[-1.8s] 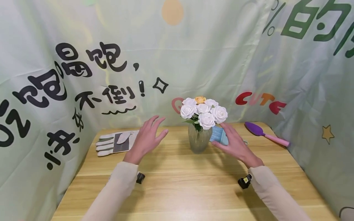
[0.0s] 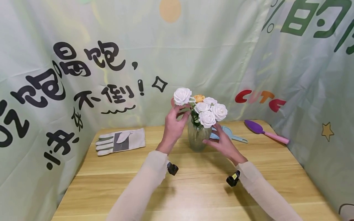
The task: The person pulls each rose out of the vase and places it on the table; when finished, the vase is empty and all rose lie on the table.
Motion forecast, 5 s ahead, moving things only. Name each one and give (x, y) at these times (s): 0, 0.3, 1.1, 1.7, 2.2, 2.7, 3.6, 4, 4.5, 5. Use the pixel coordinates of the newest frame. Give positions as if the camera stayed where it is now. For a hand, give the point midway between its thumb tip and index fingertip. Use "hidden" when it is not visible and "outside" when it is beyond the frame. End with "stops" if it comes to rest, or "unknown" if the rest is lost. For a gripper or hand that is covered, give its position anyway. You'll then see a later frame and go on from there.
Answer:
white rose: (183, 96) (173, 88) (96, 93) (87, 142) (95, 161) (93, 165) stops
left hand: (193, 109) (186, 101) (114, 107) (94, 157) (99, 178) (97, 180) (117, 141) (158, 120) (192, 114) (194, 110)

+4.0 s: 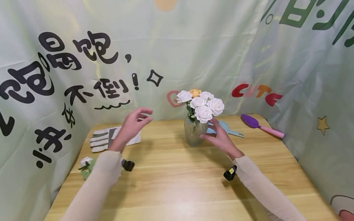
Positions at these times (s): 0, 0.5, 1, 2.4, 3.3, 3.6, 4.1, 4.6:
white rose: (184, 96) (184, 96) (182, 93) (126, 54) (110, 145) (111, 155) stops
left hand: (154, 115) (188, 109) (191, 105) (142, 72) (116, 158) (117, 167) (115, 165) (123, 145)

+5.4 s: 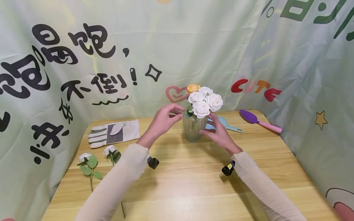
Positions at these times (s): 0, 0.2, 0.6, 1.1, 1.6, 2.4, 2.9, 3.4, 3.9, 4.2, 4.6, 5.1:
white rose: (201, 109) (201, 109) (208, 107) (194, 96) (186, 92) (165, 67) (131, 58) (130, 106) (130, 132) (133, 141) stops
left hand: (186, 113) (196, 114) (201, 117) (196, 108) (192, 103) (178, 81) (148, 76) (139, 120) (137, 145) (141, 155) (139, 158) (139, 157)

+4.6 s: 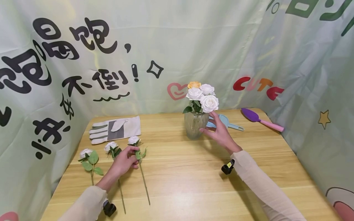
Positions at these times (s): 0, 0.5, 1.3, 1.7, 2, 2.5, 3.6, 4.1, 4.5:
white rose: (195, 94) (195, 94) (195, 94) (195, 94) (195, 94) (197, 93) (182, 67) (136, 44) (136, 77)
left hand: (140, 154) (140, 154) (143, 129) (166, 109) (189, 108) (201, 106) (192, 84) (157, 62) (149, 92)

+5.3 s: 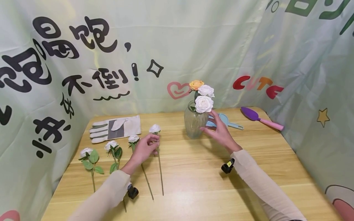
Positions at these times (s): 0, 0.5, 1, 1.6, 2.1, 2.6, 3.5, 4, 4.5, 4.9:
white rose: (204, 104) (204, 104) (204, 104) (204, 104) (204, 104) (204, 104) (204, 104) (196, 103) (188, 101) (185, 98)
left hand: (162, 141) (164, 145) (163, 146) (163, 145) (167, 127) (191, 108) (195, 112) stops
right hand: (207, 118) (207, 118) (207, 118) (207, 118) (207, 118) (207, 118) (209, 115) (208, 111) (201, 110) (195, 110)

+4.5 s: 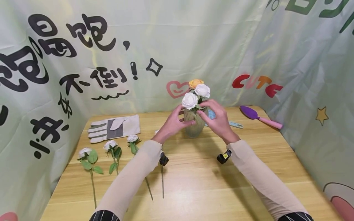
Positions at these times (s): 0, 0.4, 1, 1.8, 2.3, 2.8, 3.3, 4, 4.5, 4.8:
white rose: (190, 101) (186, 97) (192, 93) (223, 65) (273, 43) (259, 76) (224, 115) (209, 132) stops
right hand: (201, 109) (195, 109) (197, 105) (219, 80) (256, 62) (254, 93) (227, 128) (215, 143) stops

